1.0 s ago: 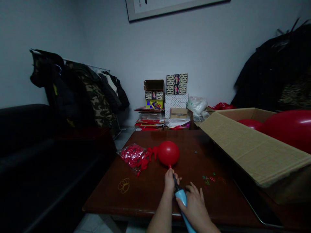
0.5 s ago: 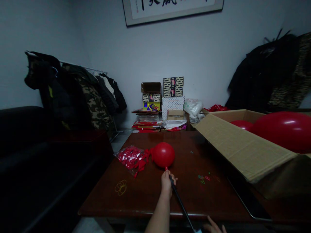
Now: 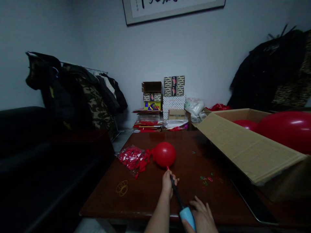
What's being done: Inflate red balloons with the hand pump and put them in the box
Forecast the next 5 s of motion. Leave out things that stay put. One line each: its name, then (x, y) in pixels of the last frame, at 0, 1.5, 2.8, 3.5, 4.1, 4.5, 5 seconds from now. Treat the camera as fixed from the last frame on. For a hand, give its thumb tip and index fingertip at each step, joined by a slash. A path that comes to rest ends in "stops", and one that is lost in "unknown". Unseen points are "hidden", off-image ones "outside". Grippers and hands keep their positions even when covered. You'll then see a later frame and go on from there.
blue and black hand pump: (185, 212) (184, 209) (186, 214) (186, 215) (189, 220) (180, 202) (190, 221)
right hand: (185, 218)/(187, 212) (184, 215)/(186, 206) (187, 222)/(188, 214) (187, 226)/(190, 217) (192, 229)/(193, 223) (177, 199)/(180, 192) unknown

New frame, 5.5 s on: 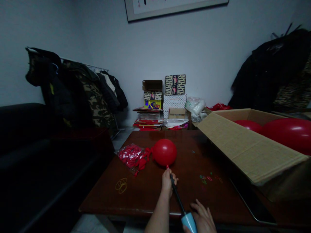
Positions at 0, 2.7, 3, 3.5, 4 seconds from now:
blue and black hand pump: (186, 215) (190, 217) (179, 198) (190, 223) (190, 221)
right hand: (187, 224)/(189, 218) (191, 227)/(192, 218) (177, 196)/(180, 190) (188, 229)/(192, 219) unknown

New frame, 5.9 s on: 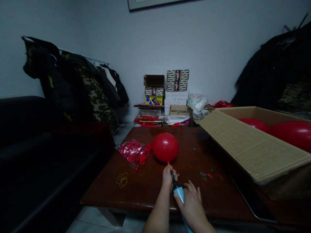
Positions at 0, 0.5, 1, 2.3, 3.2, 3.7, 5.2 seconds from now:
blue and black hand pump: (180, 197) (191, 220) (185, 207) (187, 215) (188, 211) (201, 222) (196, 216)

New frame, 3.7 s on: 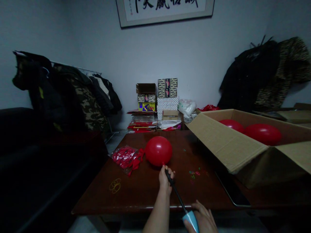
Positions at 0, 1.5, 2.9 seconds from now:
red balloon: (158, 151) (157, 151) (153, 154)

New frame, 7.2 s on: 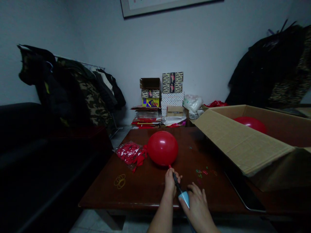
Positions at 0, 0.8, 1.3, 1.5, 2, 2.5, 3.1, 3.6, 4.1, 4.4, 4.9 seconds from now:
blue and black hand pump: (184, 199) (196, 222) (185, 201) (182, 196) (194, 222) (192, 217) (184, 199) (195, 221) (186, 203) (183, 198) (193, 218)

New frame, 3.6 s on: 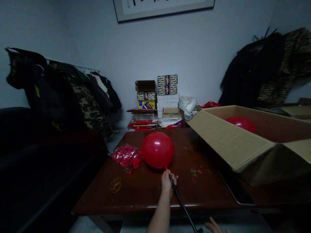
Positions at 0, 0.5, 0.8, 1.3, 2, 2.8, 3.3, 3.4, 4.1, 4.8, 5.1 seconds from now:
blue and black hand pump: (190, 219) (181, 202) (178, 198) (187, 217) (177, 195) (186, 214) (180, 203) (179, 197) (186, 214) (180, 200) (178, 197)

